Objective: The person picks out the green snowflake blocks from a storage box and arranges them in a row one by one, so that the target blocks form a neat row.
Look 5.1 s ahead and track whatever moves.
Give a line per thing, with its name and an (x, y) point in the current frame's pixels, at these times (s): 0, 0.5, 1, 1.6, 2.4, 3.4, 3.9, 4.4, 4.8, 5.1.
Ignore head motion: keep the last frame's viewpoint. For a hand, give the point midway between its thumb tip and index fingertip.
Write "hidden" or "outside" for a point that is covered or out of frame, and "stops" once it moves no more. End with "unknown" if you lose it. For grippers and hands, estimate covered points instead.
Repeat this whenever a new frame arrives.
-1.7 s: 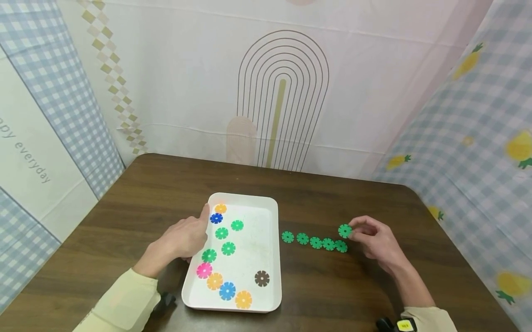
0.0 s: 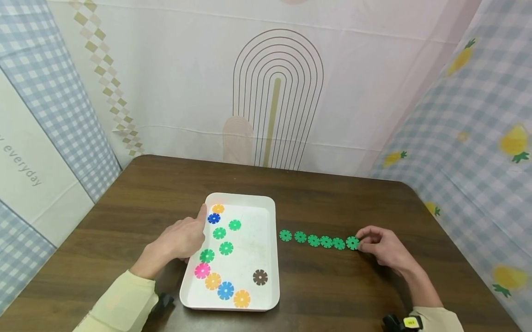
right hand: (358, 242) (358, 244) (358, 243) (348, 226) (286, 219) (237, 239) (232, 245) (228, 249) stops

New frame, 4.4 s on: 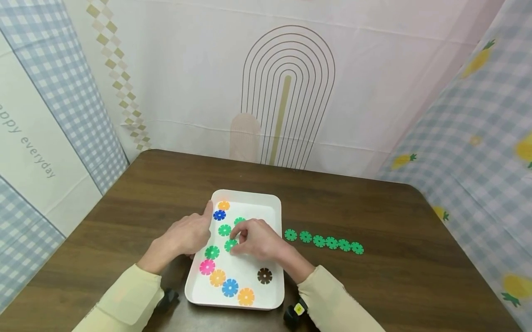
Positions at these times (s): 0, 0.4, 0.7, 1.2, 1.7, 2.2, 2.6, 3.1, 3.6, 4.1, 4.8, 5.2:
green snowflake block: (231, 245) (231, 247) (231, 247) (233, 247) (234, 238) (242, 230) (252, 227) (270, 225) (284, 228) (296, 229) (319, 229) (335, 229)
right hand: (232, 247) (232, 248) (232, 248) (233, 248) (236, 239) (246, 230) (257, 227) (273, 225) (287, 228) (300, 230) (323, 230) (339, 230)

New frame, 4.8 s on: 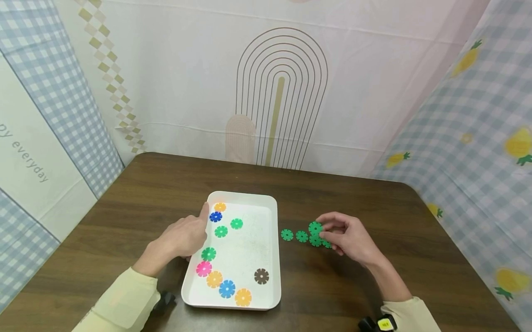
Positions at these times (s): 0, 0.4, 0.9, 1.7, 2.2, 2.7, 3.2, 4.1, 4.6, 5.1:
green snowflake block: (315, 228) (331, 228) (343, 228) (355, 230) (360, 235) (367, 242) (366, 245) stops
right hand: (319, 229) (335, 229) (348, 228) (359, 231) (365, 235) (371, 241) (369, 244) (369, 244) (369, 233) (331, 211)

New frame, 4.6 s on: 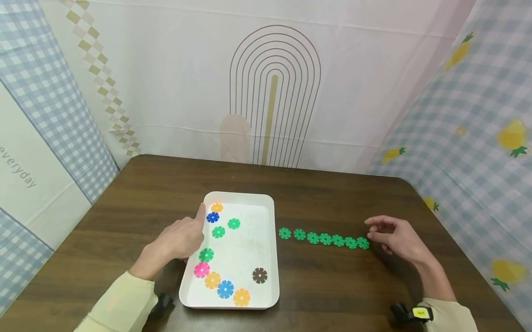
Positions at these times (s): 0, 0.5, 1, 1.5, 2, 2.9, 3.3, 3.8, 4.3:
right hand: (367, 229) (328, 208) (282, 207) (247, 218) (229, 229) (218, 251) (212, 252) stops

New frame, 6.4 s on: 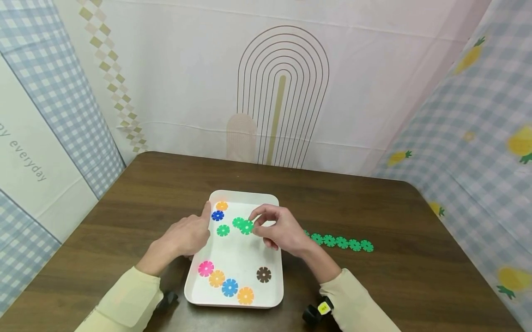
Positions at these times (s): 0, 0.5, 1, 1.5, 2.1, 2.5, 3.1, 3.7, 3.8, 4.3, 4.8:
green snowflake block: (246, 227) (260, 224) (278, 223) (300, 222) (333, 222) (355, 226) (376, 237) (381, 244) stops
right hand: (253, 225) (267, 222) (284, 221) (306, 222) (339, 221) (361, 225) (381, 235) (386, 242) stops

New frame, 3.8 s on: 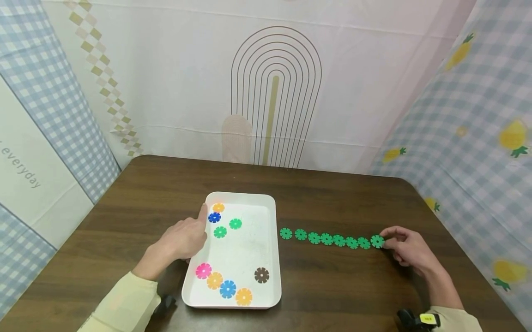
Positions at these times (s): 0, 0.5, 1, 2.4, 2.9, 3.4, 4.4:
right hand: (382, 240) (382, 242) (383, 241) (283, 206) (253, 215) (243, 219) (236, 223)

